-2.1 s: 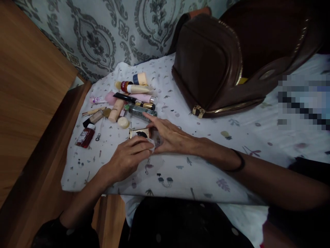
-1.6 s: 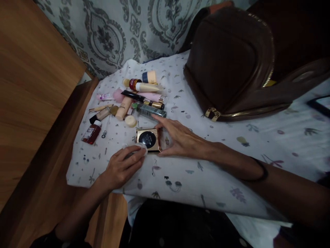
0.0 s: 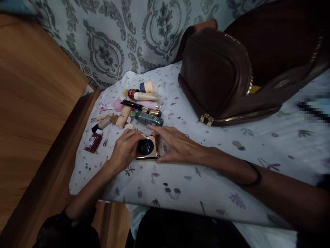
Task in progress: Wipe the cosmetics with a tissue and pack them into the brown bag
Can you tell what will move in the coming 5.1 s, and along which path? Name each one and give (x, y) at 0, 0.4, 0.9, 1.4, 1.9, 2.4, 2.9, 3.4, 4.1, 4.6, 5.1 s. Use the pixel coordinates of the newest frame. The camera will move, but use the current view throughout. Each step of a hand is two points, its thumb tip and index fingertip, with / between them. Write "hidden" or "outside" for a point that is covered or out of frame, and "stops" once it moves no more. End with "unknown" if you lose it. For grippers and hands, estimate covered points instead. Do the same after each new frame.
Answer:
square gold compact with glitter lid: (147, 147) (151, 148) (147, 143) (150, 147) (146, 147) (146, 146) (149, 147) (146, 148) (145, 149) (136, 140) (143, 145)
white tissue: (141, 136) (147, 142) (157, 152) (147, 150) (136, 149) (149, 153) (144, 142) (138, 156) (144, 149) (149, 143) (127, 142)
left hand: (138, 138)/(145, 140) (149, 137)/(156, 140) (152, 158)/(161, 160) (146, 148)/(154, 150) (132, 154)/(141, 154) (144, 164)/(155, 162) (139, 148)/(148, 145) (133, 165)/(144, 161) (129, 147)/(138, 142) (147, 158)/(156, 148) (125, 149)/(130, 139)
right hand: (156, 161)/(146, 126) (155, 162)/(146, 122) (155, 160)/(147, 122) (155, 161)/(147, 124) (154, 161)/(147, 124) (154, 160)/(147, 124) (155, 160)/(146, 127) (153, 161)/(145, 142) (147, 155)/(147, 149) (150, 149)/(155, 152) (149, 151)/(148, 143)

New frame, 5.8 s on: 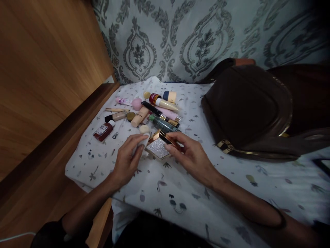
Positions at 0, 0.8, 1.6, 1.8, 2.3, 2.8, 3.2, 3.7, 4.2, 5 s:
square gold compact with glitter lid: (160, 146) (171, 155) (179, 156) (184, 156) (193, 156) (197, 159) (182, 159) (187, 159) (193, 156) (202, 150)
white tissue: (145, 140) (164, 145) (171, 144) (177, 143) (178, 147) (190, 148) (168, 147) (166, 157) (171, 155) (185, 157)
left hand: (143, 146)/(150, 137) (153, 155)/(169, 149) (160, 159)/(178, 146) (163, 159)/(183, 147) (165, 159)/(184, 149) (171, 160)/(201, 152) (160, 154)/(175, 143) (160, 163)/(173, 152) (164, 161)/(177, 150) (175, 161)/(194, 148)
right hand: (165, 144)/(163, 141) (170, 156)/(167, 148) (182, 158)/(179, 149) (187, 159)/(185, 152) (200, 160)/(199, 151) (196, 157)/(195, 152) (187, 157)/(187, 152) (196, 159)/(197, 156) (205, 157)/(200, 151) (210, 156)/(206, 156)

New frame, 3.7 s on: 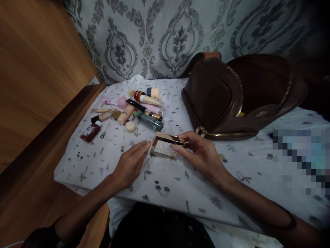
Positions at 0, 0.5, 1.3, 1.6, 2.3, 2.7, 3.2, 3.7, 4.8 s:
square gold compact with glitter lid: (166, 146) (172, 143) (176, 137) (179, 134) (174, 141) (181, 133) (187, 134) (191, 129) (184, 144)
white tissue: (149, 147) (153, 145) (161, 144) (163, 148) (155, 139) (167, 144) (171, 140) (184, 151) (184, 125)
left hand: (144, 154)/(154, 142) (147, 152)/(157, 140) (155, 149)/(167, 135) (156, 155)/(169, 140) (151, 143)/(161, 129) (159, 150)/(174, 136) (161, 149)/(179, 134) (170, 159)/(192, 147) (176, 138)/(190, 125)
right hand: (172, 145)/(175, 143) (180, 142)/(178, 138) (182, 140)/(181, 142) (185, 139)/(184, 135) (182, 144)/(179, 131) (188, 141)/(187, 123) (192, 136)/(192, 130) (195, 135)/(193, 132) (195, 134)/(181, 132)

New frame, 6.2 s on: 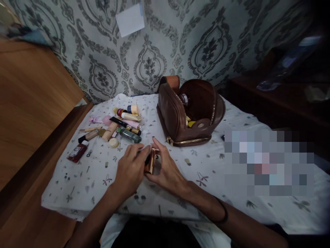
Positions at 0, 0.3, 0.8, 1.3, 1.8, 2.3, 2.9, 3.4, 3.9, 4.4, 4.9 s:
square gold compact with glitter lid: (151, 161) (146, 156) (152, 167) (171, 137) (202, 79) hidden hidden hidden hidden hidden hidden
white tissue: hidden (133, 172) (133, 176) (144, 159) (151, 171) (151, 173) (152, 172) (153, 172) (153, 171) (153, 172) (152, 174)
left hand: (143, 157)/(150, 147) (136, 152)/(139, 146) (135, 157)/(140, 153) (145, 138)/(150, 140) (156, 155)/(158, 157) (154, 158)/(158, 159) (154, 162)/(159, 161) (154, 160)/(159, 163) (155, 161)/(158, 166) stops
right hand: (145, 170)/(152, 138) (145, 167)/(150, 142) (157, 177)/(145, 166) (185, 149)/(175, 134) (205, 86)/(207, 87) (189, 95)/(188, 94) (188, 106)/(189, 101) (198, 108)/(190, 104) (194, 105)/(188, 102) (190, 104)/(185, 103) (189, 107)/(184, 105)

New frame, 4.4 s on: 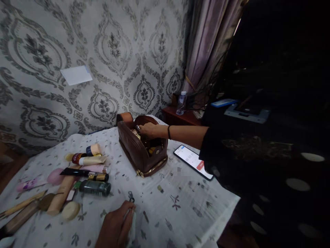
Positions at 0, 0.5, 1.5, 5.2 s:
white tissue: (131, 226) (131, 230) (130, 230) (118, 212)
left hand: (131, 209)/(136, 212) (131, 209)/(136, 213) (132, 208)/(135, 213) (119, 213)/(121, 217)
right hand: (145, 134)/(141, 133) (144, 137)/(140, 137) (143, 136)/(143, 136) outside

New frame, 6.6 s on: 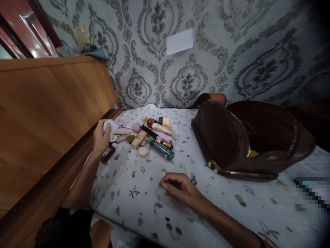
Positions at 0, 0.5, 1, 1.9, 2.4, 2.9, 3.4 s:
white tissue: (111, 127) (111, 128) (120, 140) (144, 172) (143, 174) (145, 172) (145, 175)
beige foundation bottle with black cap: (120, 139) (120, 139) (132, 152) (159, 180) stops
left hand: (109, 124)/(110, 123) (113, 126)/(114, 123) (125, 138)/(124, 136) (149, 180)/(151, 164) (149, 184)/(152, 172) (145, 184)/(152, 167) (136, 192)/(148, 184)
right hand: (160, 182)/(161, 189) (159, 184)/(161, 191) (159, 185)/(160, 191) (160, 186)/(158, 177) stops

